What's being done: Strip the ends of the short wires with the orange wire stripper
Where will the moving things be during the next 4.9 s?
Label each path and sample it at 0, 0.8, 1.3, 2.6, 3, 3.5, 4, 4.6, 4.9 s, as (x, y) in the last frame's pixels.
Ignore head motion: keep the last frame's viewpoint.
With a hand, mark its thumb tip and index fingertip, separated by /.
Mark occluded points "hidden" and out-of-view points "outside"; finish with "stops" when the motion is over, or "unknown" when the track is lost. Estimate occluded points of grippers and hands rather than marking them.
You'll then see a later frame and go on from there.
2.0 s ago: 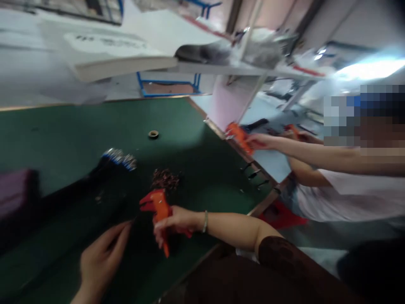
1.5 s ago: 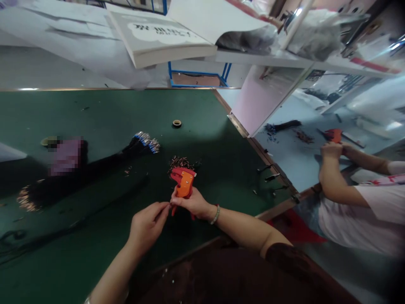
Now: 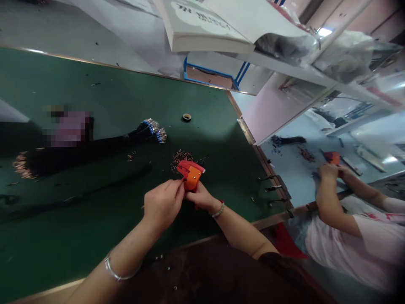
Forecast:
orange and red wire stripper: (192, 175) (193, 179) (189, 176) (185, 185) (183, 185) (181, 185) (177, 187) (176, 189) (177, 190)
short black wire: (184, 180) (185, 183) hidden (156, 183) (150, 178) (150, 179) (155, 185) (157, 189) (158, 189)
left hand: (181, 184)/(183, 183) (183, 188)/(182, 193) (183, 185)/(183, 188) (152, 187)/(154, 184) (148, 184)/(148, 180) (146, 184)/(148, 181) (152, 189)/(155, 188) (153, 192)/(157, 192) (153, 194)/(157, 193)
right hand: (179, 196)/(179, 190) (178, 194)/(180, 193) (176, 189)/(182, 195) (178, 205)/(174, 198) unknown

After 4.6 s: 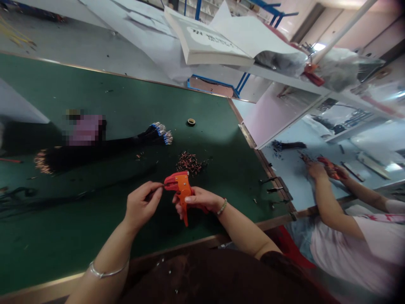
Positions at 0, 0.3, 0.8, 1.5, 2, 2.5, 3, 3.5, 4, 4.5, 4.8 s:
orange and red wire stripper: (182, 187) (183, 187) (182, 187) (184, 185) (189, 180) (184, 186) (185, 186) (183, 186) (184, 185) (191, 178) (194, 175)
short black wire: (165, 186) (165, 186) (164, 186) (162, 184) (161, 181) (163, 184) (166, 186) (163, 185) (163, 184) (164, 182) (175, 190)
left hand: (161, 189)/(164, 189) (161, 190)/(165, 190) (160, 189)/(164, 189) (159, 186)/(162, 186) (155, 183)/(158, 182) (160, 186)/(163, 187) (161, 188)/(164, 189) (160, 188)/(163, 189) (161, 187)/(163, 188) (159, 185)/(161, 186) (171, 193)/(173, 194)
right hand: (186, 201)/(173, 202) (184, 200)/(177, 205) (178, 198)/(175, 204) (176, 199)/(185, 202) (184, 194)/(184, 194) (181, 207)/(176, 203) (179, 205)/(181, 205) (177, 202)/(183, 209) (174, 199)/(185, 204) (183, 195)/(182, 191) (180, 192)/(182, 186)

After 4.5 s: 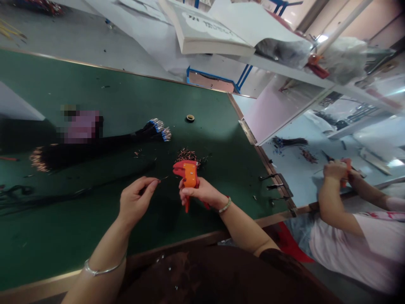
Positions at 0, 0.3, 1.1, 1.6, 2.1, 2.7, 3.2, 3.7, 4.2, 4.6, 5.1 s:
orange and red wire stripper: (189, 176) (193, 172) (188, 174) (186, 173) (186, 176) (191, 173) (192, 175) (192, 175) (199, 166) (226, 158) (185, 179)
short black wire: (162, 179) (173, 187) (164, 179) (164, 180) (173, 182) (183, 178) (183, 181) (185, 182) (176, 179) (158, 167) (161, 171)
left hand: (157, 182)/(159, 183) (170, 190)/(172, 192) (159, 183)/(161, 183) (159, 183)/(161, 183) (171, 184)/(173, 185) (181, 183)/(182, 182) (182, 184)/(182, 186) (184, 185)/(184, 186) (174, 181)/(176, 181) (156, 171)/(156, 168) (159, 172)/(161, 170)
right hand: (181, 192)/(180, 188) (178, 189)/(181, 183) (180, 187)/(183, 182) (187, 189)/(184, 184) (176, 193)/(175, 188) (180, 191)/(180, 187) (181, 192)/(183, 190) (181, 188)/(187, 194) (188, 176)/(193, 185) (216, 164)/(208, 165) (180, 194)/(176, 190)

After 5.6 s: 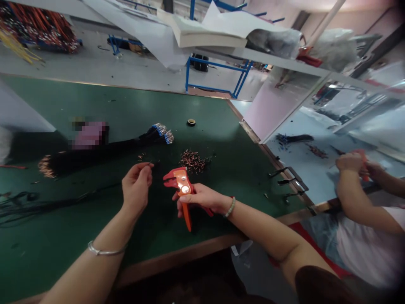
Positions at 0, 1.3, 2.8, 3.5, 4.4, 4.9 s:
orange and red wire stripper: (182, 185) (186, 178) (188, 175) (189, 171) (188, 178) (188, 178)
short black wire: (154, 165) (167, 176) (168, 172) (165, 172) (168, 175) (169, 176)
left hand: (151, 166)/(151, 165) (164, 178)/(167, 180) (166, 178)/(167, 174) (162, 175)/(165, 176) (164, 177)/(168, 178) (165, 178)/(170, 180)
right hand: (177, 200)/(174, 200) (180, 198)/(177, 196) (176, 190)/(184, 192) (181, 185)/(179, 182) (180, 196)/(177, 193) (178, 195)/(179, 195)

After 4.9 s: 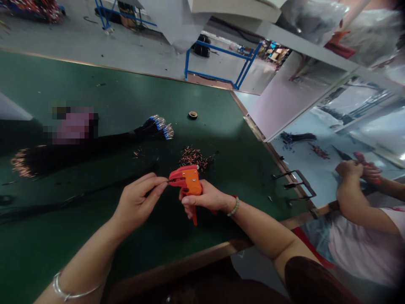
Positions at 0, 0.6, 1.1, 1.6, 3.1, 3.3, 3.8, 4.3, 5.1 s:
orange and red wire stripper: (190, 182) (189, 182) (191, 179) (192, 177) (233, 148) (227, 151) (208, 165) (205, 158) (189, 165)
short black wire: (169, 181) (168, 180) (169, 178) (166, 177) (153, 165) (169, 177) (183, 202) (184, 191) (165, 183)
left hand: (165, 184)/(170, 184) (167, 183)/(169, 186) (167, 183)/(169, 178) (163, 180)/(167, 179) (149, 173)/(153, 171) (168, 180)/(166, 178) (188, 197)/(192, 198) (183, 191)/(185, 189) (178, 187)/(191, 193)
right hand: (180, 203)/(180, 200) (176, 202)/(182, 200) (176, 200)/(186, 199) (182, 195)/(180, 192) (216, 152)/(218, 152) (217, 151)/(215, 151) (208, 169)/(186, 164) (191, 191)/(185, 179) (186, 184)/(184, 171)

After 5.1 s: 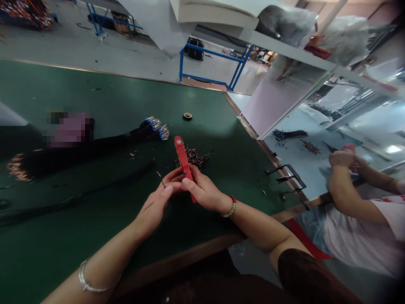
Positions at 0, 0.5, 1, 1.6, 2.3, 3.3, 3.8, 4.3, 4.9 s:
orange and red wire stripper: (184, 162) (159, 161) (172, 162) (152, 152) (135, 160) (149, 175) (148, 174) (150, 174) (145, 174)
short black wire: (161, 180) (152, 177) (169, 188) (184, 174) (180, 167) hidden hidden hidden hidden
left hand: (173, 183)/(186, 189) (163, 178)/(176, 178) (172, 187)/(180, 173) (160, 175)/(138, 153) (167, 180)/(162, 170) (175, 194)/(171, 181) (173, 193)/(169, 181) (176, 190)/(171, 181) (174, 191)/(167, 184)
right hand: (181, 181)/(179, 169) (181, 189)/(176, 175) (168, 203)/(171, 200) (181, 178)/(184, 179) (185, 182)/(186, 185) (182, 193)/(184, 195) stops

